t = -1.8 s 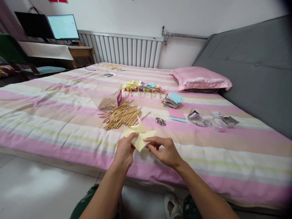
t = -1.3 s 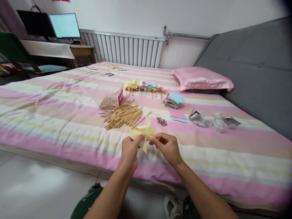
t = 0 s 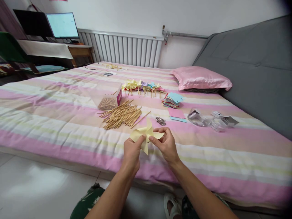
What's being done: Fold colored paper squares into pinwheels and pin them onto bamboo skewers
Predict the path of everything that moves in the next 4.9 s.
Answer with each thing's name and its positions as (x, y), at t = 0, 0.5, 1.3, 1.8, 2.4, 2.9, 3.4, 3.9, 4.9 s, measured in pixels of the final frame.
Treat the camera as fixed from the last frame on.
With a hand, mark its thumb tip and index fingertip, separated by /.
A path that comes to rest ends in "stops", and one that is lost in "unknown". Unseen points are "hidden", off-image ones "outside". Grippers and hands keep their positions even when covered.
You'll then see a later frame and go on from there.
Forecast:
yellow paper pinwheel: (147, 134) (151, 136) (153, 145) (141, 136) (143, 134) (145, 132) (147, 131) (142, 130) (146, 133)
left hand: (148, 135)/(146, 134) (152, 137)/(151, 136) (154, 144)/(152, 147) (141, 134)/(138, 136) (144, 135)/(141, 138) (147, 135)/(145, 137) (148, 135)/(148, 136) (141, 133)/(140, 136) (145, 134)/(144, 138)
right hand: (150, 137)/(158, 132) (153, 135)/(157, 127) (152, 143)/(153, 132) (156, 140)/(155, 134) (146, 142)/(144, 143) (149, 136)/(149, 140) (149, 137)/(149, 141) (148, 138)/(148, 142) (164, 127)/(161, 126)

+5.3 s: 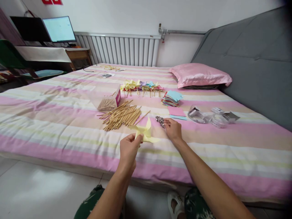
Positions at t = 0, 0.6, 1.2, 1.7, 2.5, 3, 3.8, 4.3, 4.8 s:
yellow paper pinwheel: (145, 133) (144, 132) (144, 132) (145, 132) (148, 131) (148, 130) (150, 131) (152, 132) (152, 133)
silver thumbtack: hidden hidden (159, 124) (154, 133) hidden hidden hidden hidden hidden
left hand: (143, 134)/(143, 139) (143, 134)/(142, 139) (144, 133)/(142, 140) (143, 134)/(142, 141) (149, 135)/(148, 140) (150, 135)/(149, 139) (150, 135)/(150, 135) (149, 136)/(149, 140) (149, 137)/(148, 145)
right hand: (165, 123)/(163, 119) (164, 120)/(166, 121) (162, 125)/(162, 122) (155, 132)/(157, 131) (150, 137)/(148, 135) (151, 136)/(150, 136) (151, 135)/(151, 128) (151, 135)/(149, 134) (152, 135)/(149, 133)

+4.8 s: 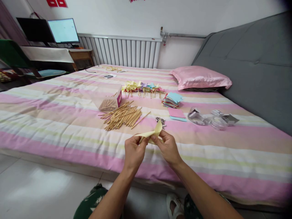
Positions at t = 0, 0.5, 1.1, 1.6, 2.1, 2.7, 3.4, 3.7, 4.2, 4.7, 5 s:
yellow paper pinwheel: (152, 133) (154, 133) (157, 136) (168, 123) (175, 122) (185, 131) (187, 134) (187, 137) (189, 137) stops
bamboo skewer: (141, 120) (141, 120) (141, 120) (145, 117) (149, 121) (162, 129) (167, 132) (169, 133) (171, 133) stops
left hand: (149, 137)/(148, 144) (153, 138)/(153, 140) (155, 140)/(154, 141) (141, 124)/(144, 120) (143, 125)/(146, 125) (153, 136)/(151, 140) (156, 140)/(153, 143) (156, 140)/(154, 142) stops
right hand: (152, 135)/(149, 133) (153, 135)/(151, 135) (156, 137)/(154, 134) (169, 125)/(167, 123) (175, 124)/(174, 122) (186, 132)/(182, 129) (186, 132)/(183, 133) (184, 134)/(185, 134) (186, 135)/(186, 135) stops

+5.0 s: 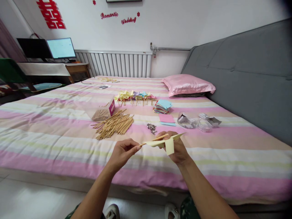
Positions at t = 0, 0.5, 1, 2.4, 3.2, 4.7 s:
yellow paper pinwheel: (167, 142) (166, 142) (166, 141) (156, 124) (161, 127) (161, 136)
bamboo skewer: (153, 140) (153, 140) (154, 141) (146, 138) (150, 140) (149, 135)
left hand: (142, 147)/(141, 149) (142, 147)/(141, 149) (142, 148)/(141, 149) (145, 146)/(145, 148) (147, 148)/(147, 151) (142, 144)/(145, 151)
right hand: (164, 139)/(164, 141) (164, 139)/(164, 141) (165, 140)/(166, 138) (163, 126)/(162, 124) (161, 128)/(163, 124) (159, 135)/(160, 136)

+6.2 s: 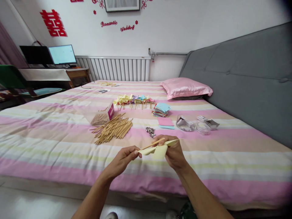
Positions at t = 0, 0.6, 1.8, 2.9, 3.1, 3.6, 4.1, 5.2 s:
yellow paper pinwheel: (159, 150) (161, 150) (163, 151) (152, 131) (153, 131) (146, 124) (151, 130) (148, 126)
bamboo skewer: (149, 147) (149, 147) (151, 150) (143, 144) (143, 145) (138, 140) (142, 144) (139, 142)
silver thumbtack: hidden hidden hidden (152, 131) (152, 132) (146, 124) (151, 130) (148, 126)
left hand: (139, 153)/(141, 158) (139, 151)/(139, 159) (142, 155)/(142, 161) (138, 150)/(140, 158) (138, 150)/(140, 159) (135, 146)/(138, 153) (137, 149)/(139, 157) (136, 147)/(138, 155)
right hand: (157, 148)/(159, 147) (157, 148)/(159, 148) (160, 148)/(162, 148) (170, 128)/(170, 120) (168, 128)/(166, 126) (152, 137)/(150, 132) (169, 130)/(166, 122) (161, 133)/(156, 128)

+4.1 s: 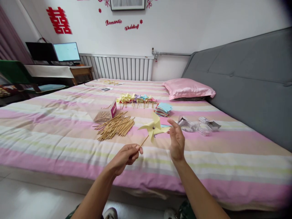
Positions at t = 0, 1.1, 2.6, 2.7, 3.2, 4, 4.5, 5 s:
yellow paper pinwheel: (154, 128) (150, 124) (157, 130) (157, 131) (157, 131) (146, 123) (133, 115) (129, 115)
bamboo skewer: (144, 141) (142, 139) (146, 145) (146, 146) (146, 147) (139, 139) (132, 137) (131, 136)
silver thumbtack: (154, 128) (150, 124) hidden hidden hidden (146, 123) (133, 115) (129, 115)
left hand: (140, 146)/(141, 154) (139, 144)/(140, 152) (143, 148)/(143, 157) (143, 149)/(143, 158) (143, 149)/(144, 158) (137, 143)/(138, 149) (133, 138)/(135, 143) (133, 137)/(135, 140)
right hand: (171, 128)/(169, 121) (163, 131)/(159, 126) (158, 133)/(157, 131) (158, 133)/(157, 131) (158, 134)/(157, 132) (165, 129)/(167, 124) (147, 140)/(150, 141) (131, 155)/(130, 153)

